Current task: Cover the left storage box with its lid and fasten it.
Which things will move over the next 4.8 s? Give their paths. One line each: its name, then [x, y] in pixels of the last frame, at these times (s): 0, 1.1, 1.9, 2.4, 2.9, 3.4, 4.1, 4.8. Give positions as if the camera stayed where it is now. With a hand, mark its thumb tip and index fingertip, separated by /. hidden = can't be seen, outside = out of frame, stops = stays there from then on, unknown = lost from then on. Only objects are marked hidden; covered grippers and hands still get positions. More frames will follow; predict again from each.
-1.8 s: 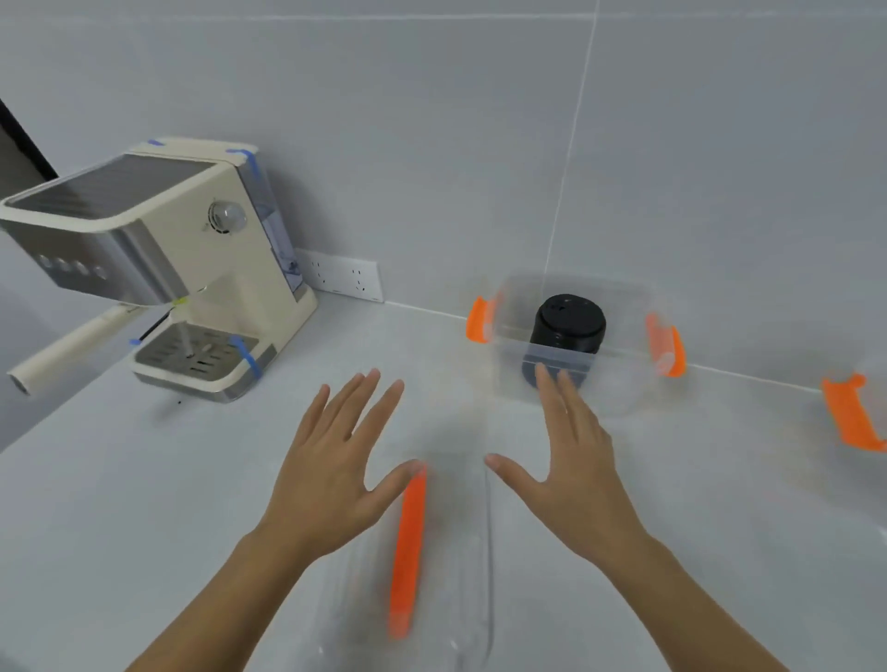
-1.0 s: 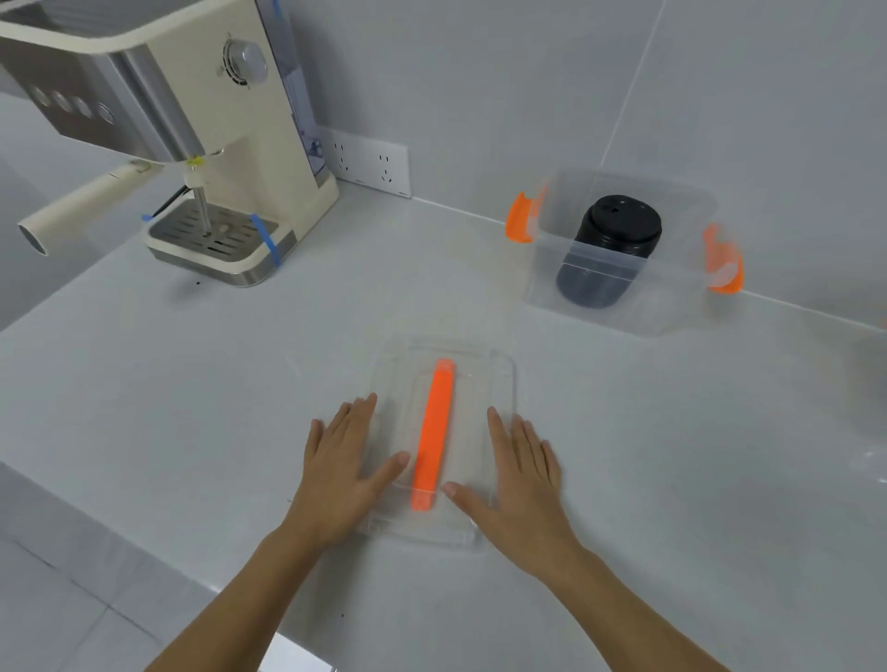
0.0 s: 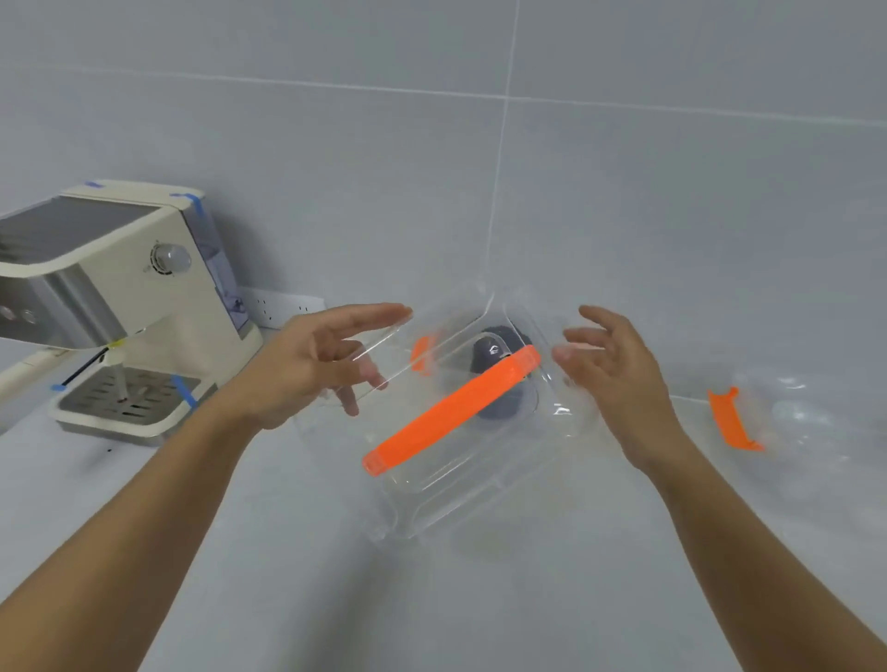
clear lid with orange handle: [452, 412] [529, 313] [512, 335] [510, 341] stops
left hand: [381, 370]/[407, 312] [435, 312]/[435, 300] [459, 340]/[435, 316] [450, 354]/[427, 324] [451, 358]/[438, 332] [465, 316]/[440, 290] [485, 334]/[461, 306] [441, 336]/[428, 336]
right hand: [551, 346]/[568, 311] [613, 324]/[628, 318] [565, 357]/[590, 335] [564, 357]/[572, 353] [569, 360]/[572, 357] [561, 336]/[576, 322] [535, 343]/[558, 317] [572, 348]/[586, 348]

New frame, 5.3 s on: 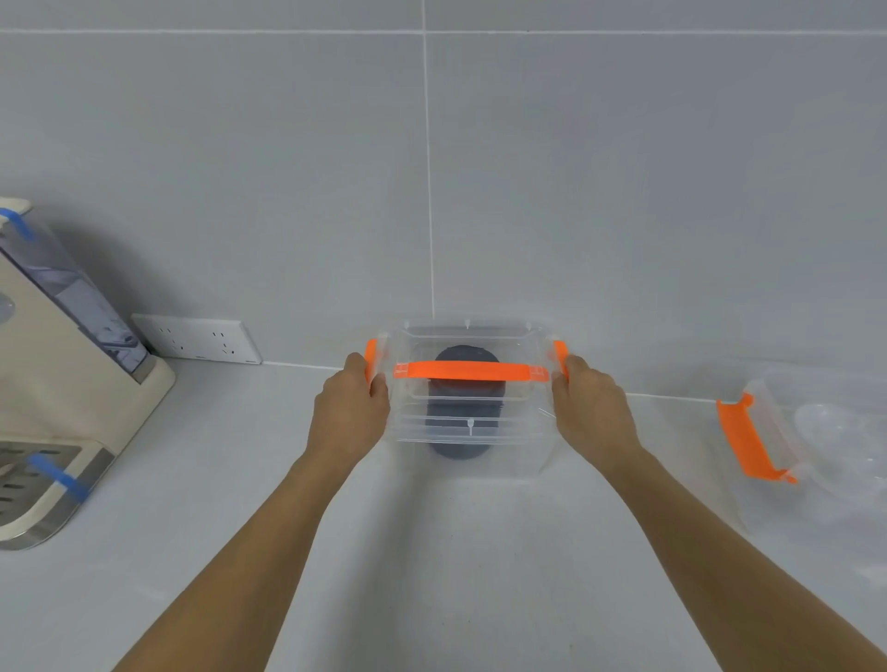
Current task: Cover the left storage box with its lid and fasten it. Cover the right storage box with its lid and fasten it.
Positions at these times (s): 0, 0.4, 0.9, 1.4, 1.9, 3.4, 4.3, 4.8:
left hand: [373, 368]/[368, 383] [375, 366]/[369, 381] [397, 343]/[363, 336] [621, 402]/[572, 319] outside outside outside/[847, 449] outside
right hand: [560, 369]/[563, 363] [558, 369]/[562, 340] [561, 376]/[596, 332] [762, 454]/[819, 355] outside outside outside outside

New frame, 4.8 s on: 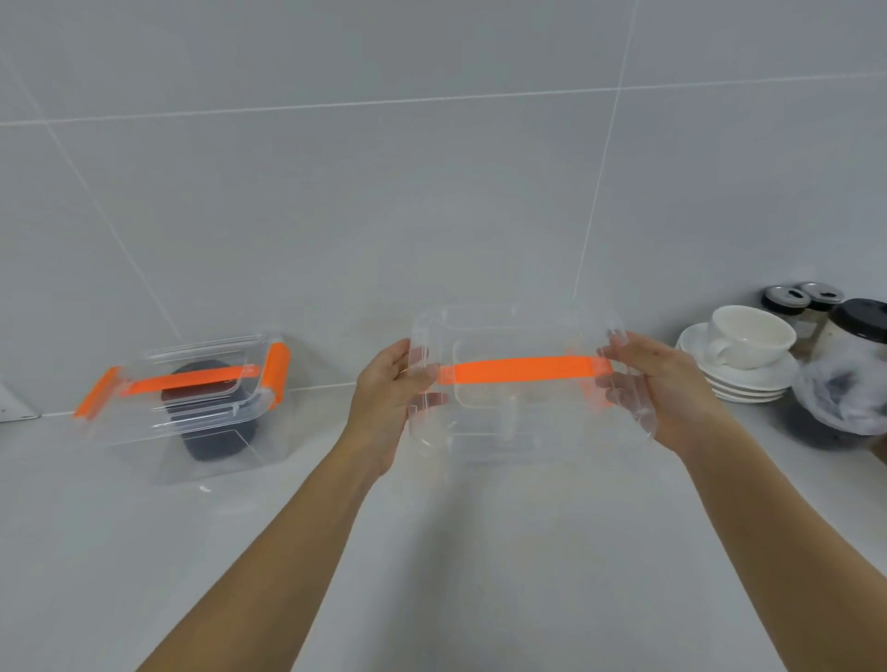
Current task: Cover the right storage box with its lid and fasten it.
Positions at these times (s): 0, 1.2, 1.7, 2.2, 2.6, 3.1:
clear lid with orange handle: [527, 373] [505, 367] stops
left hand: [435, 366]/[436, 344] [424, 364]/[443, 359] [453, 369]/[429, 354] [434, 363]/[411, 382] [431, 364]/[427, 381] [424, 360]/[423, 345]
right hand: [606, 336]/[601, 340] [575, 347]/[571, 329] [543, 348]/[549, 326] [561, 360]/[573, 375] [579, 360]/[583, 372] [587, 356]/[580, 334]

